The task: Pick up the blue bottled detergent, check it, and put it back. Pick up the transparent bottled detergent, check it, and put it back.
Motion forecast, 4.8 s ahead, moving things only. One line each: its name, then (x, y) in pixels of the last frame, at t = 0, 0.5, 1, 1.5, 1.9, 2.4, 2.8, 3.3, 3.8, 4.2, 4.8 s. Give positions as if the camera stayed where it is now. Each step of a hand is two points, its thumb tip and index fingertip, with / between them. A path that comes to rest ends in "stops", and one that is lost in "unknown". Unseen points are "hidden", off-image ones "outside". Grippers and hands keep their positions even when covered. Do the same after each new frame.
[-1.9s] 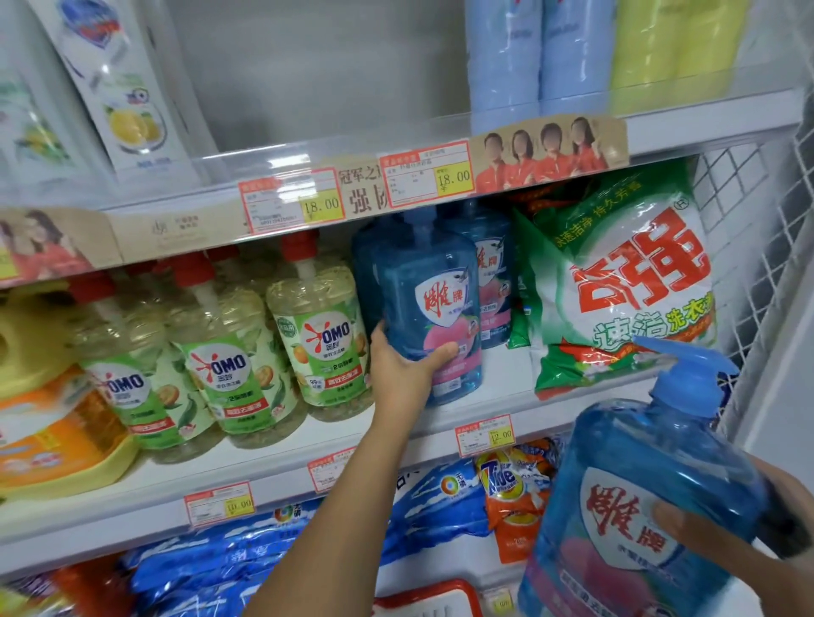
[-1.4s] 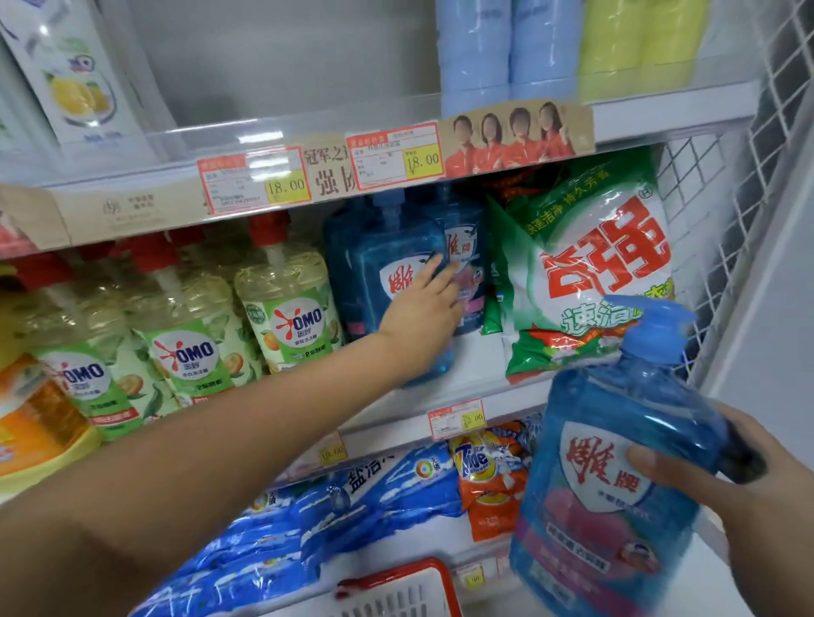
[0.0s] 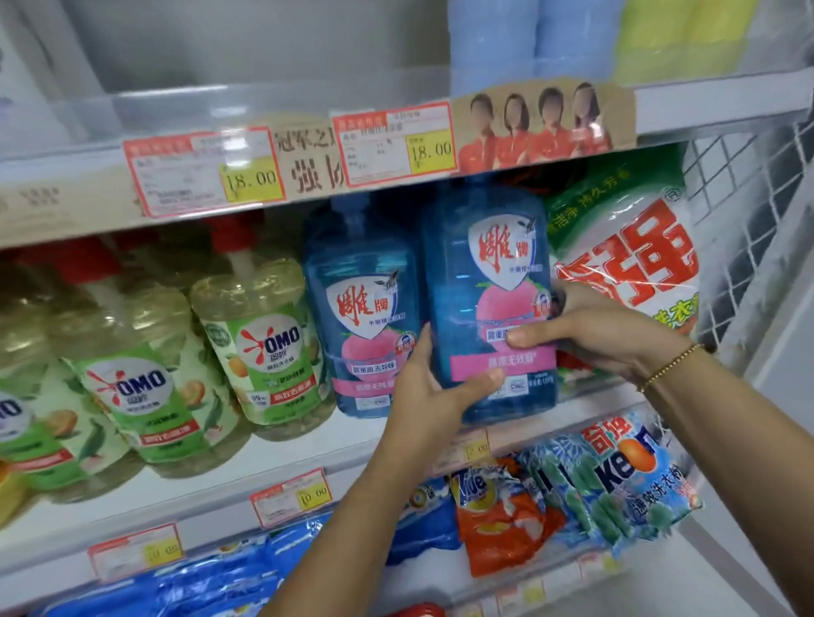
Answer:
blue pump detergent bottle: (491, 295) (477, 297) (472, 298) (478, 304) stops
transparent OMO detergent bottle with red pump: (265, 341) (265, 341) (265, 341) (265, 341) (251, 352) (244, 375) (239, 379) (210, 511) outside outside hidden
left hand: (500, 378)/(461, 322) (479, 389)/(430, 317) (399, 389)/(398, 298) (289, 388)/(258, 331) (148, 440)/(161, 337) (123, 427)/(160, 331) (216, 498)/(183, 371) (112, 597)/(178, 552) outside unknown
right hand: (515, 348)/(495, 305) (489, 351)/(490, 293) (488, 354)/(491, 279) (481, 328)/(500, 322) (225, 354)/(255, 284) (181, 364)/(258, 263) (180, 338)/(290, 285) (199, 405)/(236, 392) unknown

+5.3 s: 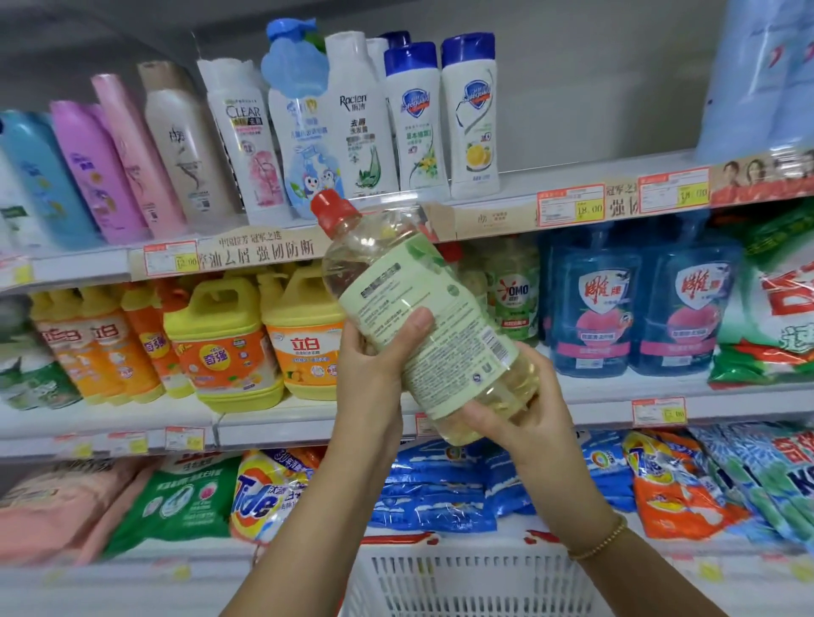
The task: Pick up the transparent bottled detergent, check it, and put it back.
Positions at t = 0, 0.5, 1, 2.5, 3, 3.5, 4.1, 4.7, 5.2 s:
transparent OMO detergent bottle with red pump: (426, 324) (450, 340) (480, 345) outside (772, 593) outside (739, 604) stops
transparent OMO detergent bottle with red pump: (509, 290) (509, 290) (509, 290) (509, 290) (509, 290) (509, 290) (509, 290) (510, 300) (515, 321)
left hand: (429, 321)/(403, 295) (450, 341)/(427, 310) (473, 360)/(448, 313) outside (741, 591)/(729, 552) (671, 529)/(666, 516) (476, 424)/(461, 397) (467, 424)/(456, 401) (466, 418)/(460, 387)
right hand: (454, 409)/(491, 339) (534, 367)/(478, 371) (513, 453)/(518, 357) outside (749, 598)/(781, 549) outside/(763, 601) (558, 357)/(566, 320) (495, 268)/(507, 241) (490, 295)/(537, 261)

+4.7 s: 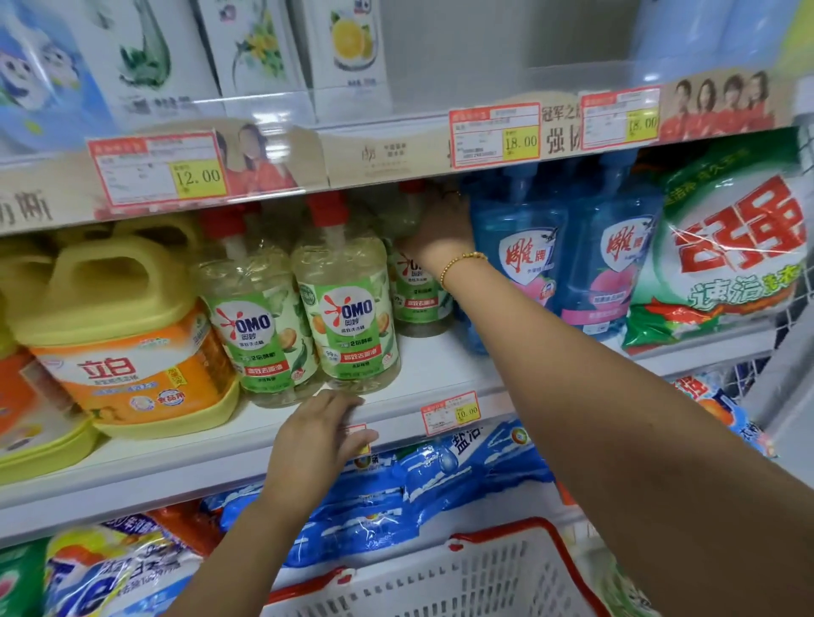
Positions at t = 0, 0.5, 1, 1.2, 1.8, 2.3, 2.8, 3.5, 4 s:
transparent OMO detergent bottle with red pump: (417, 270) (426, 299) (463, 303) (475, 336) (491, 340) (401, 288) (371, 205) (308, 193) (401, 308)
left hand: (376, 438)/(359, 408) (374, 431)/(363, 392) (448, 393)/(389, 322) (474, 404)/(434, 321) (551, 476)/(483, 286) (493, 385)/(357, 234) (401, 184)/(326, 146) (403, 277)/(322, 183) (403, 423)/(367, 221)
right hand: (397, 232)/(409, 196) (392, 270)/(449, 220) (456, 254)/(525, 222) (494, 294)/(540, 267) (558, 487)/(525, 226) (452, 389)/(478, 254) (399, 429)/(505, 240) (350, 402)/(467, 218) (451, 370)/(314, 409)

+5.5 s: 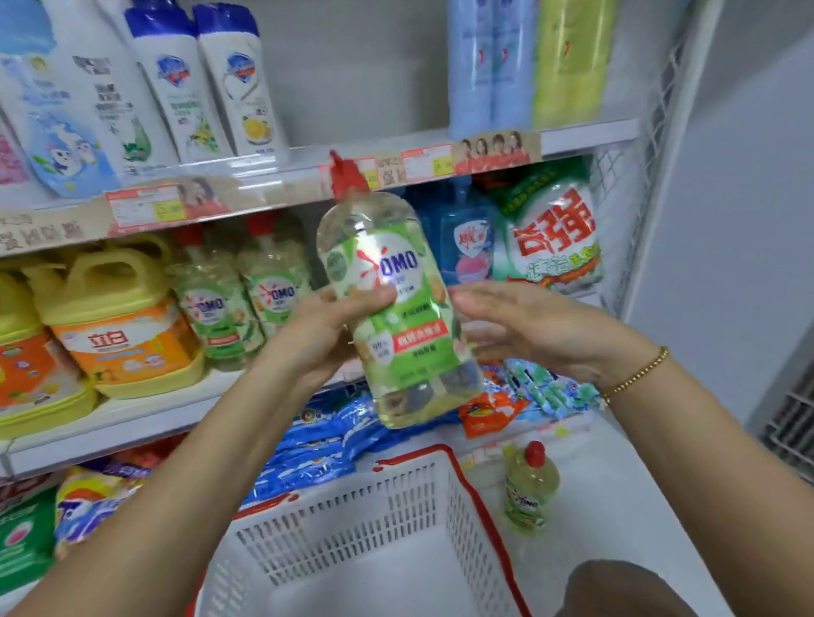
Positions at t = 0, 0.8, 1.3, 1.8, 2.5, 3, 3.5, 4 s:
transparent OMO detergent bottle with red pump: (530, 490) (530, 490) (542, 469) (536, 467) (500, 473) stops
transparent OMO detergent bottle with red pump: (397, 305) (619, 427) (575, 458) (567, 459) (552, 453) stops
transparent OMO detergent bottle with red pump: (276, 286) (276, 286) (276, 286) (276, 286) (276, 286) (285, 298) (271, 290) (245, 248)
left hand: (403, 302)/(395, 286) (536, 426)/(533, 398) (540, 463)/(547, 454) (530, 459)/(530, 442) (286, 373)/(272, 355) (272, 359)/(255, 335) (272, 331)/(252, 285) (235, 269)/(190, 176)
right hand: (450, 307)/(428, 304) (597, 434)/(644, 400) (553, 462)/(591, 447) (562, 477)/(583, 447) (329, 338)/(341, 302) (265, 317)/(298, 284) (269, 327)/(279, 255) (263, 322)/(275, 221)

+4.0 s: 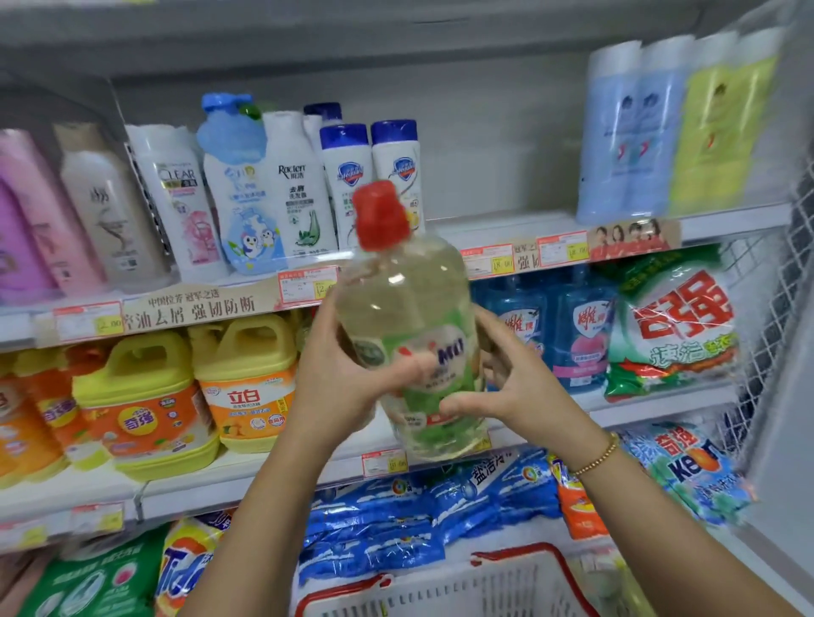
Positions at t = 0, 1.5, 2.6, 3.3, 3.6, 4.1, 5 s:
transparent OMO detergent bottle with red pump: (413, 337) (429, 317) (426, 308) (506, 346) (528, 362) (449, 363) (441, 338)
left hand: (438, 371)/(391, 277) (434, 346)/(409, 289) (415, 317)/(422, 298) (536, 384)/(507, 335) (546, 425)/(512, 326) (469, 396)/(439, 341) (467, 376)/(428, 372)
right hand: (434, 415)/(443, 313) (477, 385)/(445, 349) (517, 318)/(446, 350) (546, 424)/(523, 364) (519, 446)/(525, 378) (508, 411)/(522, 412) (512, 411)/(522, 416)

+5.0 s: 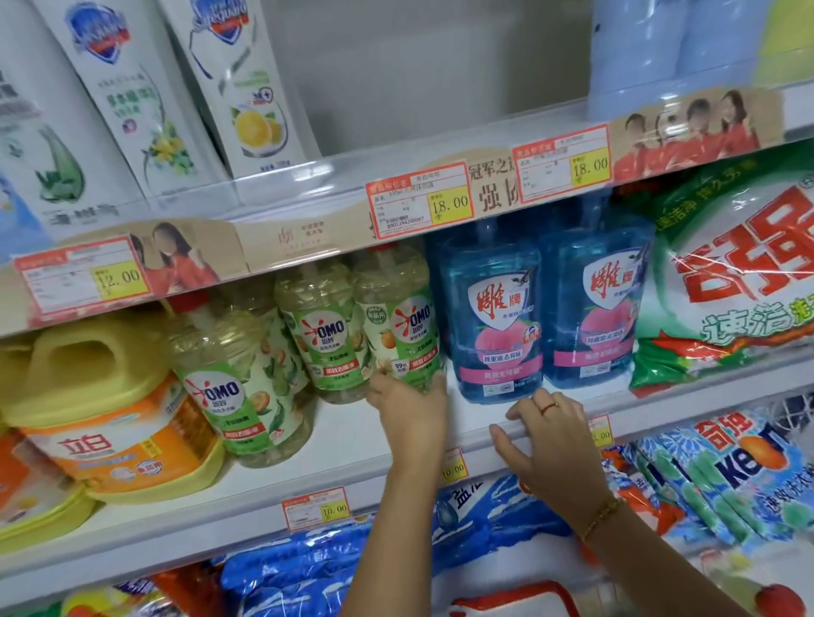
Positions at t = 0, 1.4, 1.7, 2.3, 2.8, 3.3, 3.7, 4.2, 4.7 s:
transparent OMO detergent bottle with red pump: outside outside outside outside outside (591, 453) (438, 412) (411, 327) (401, 330)
transparent OMO detergent bottle with red pump: (401, 318) (392, 281) (392, 285) (393, 285) (393, 285) (393, 285) (393, 285) hidden hidden
left hand: (432, 375)/(379, 371) (411, 327)/(411, 318) (426, 332)/(428, 342) outside outside/(743, 586) outside/(586, 489) (482, 511)/(413, 421) (452, 371)/(383, 347) (442, 374)/(365, 348)
right hand: (496, 423)/(513, 425) (495, 423)/(512, 423) (540, 431)/(533, 417) outside outside (606, 483)/(622, 404) (414, 380)/(432, 373) (526, 439)/(536, 417) (527, 439)/(543, 417)

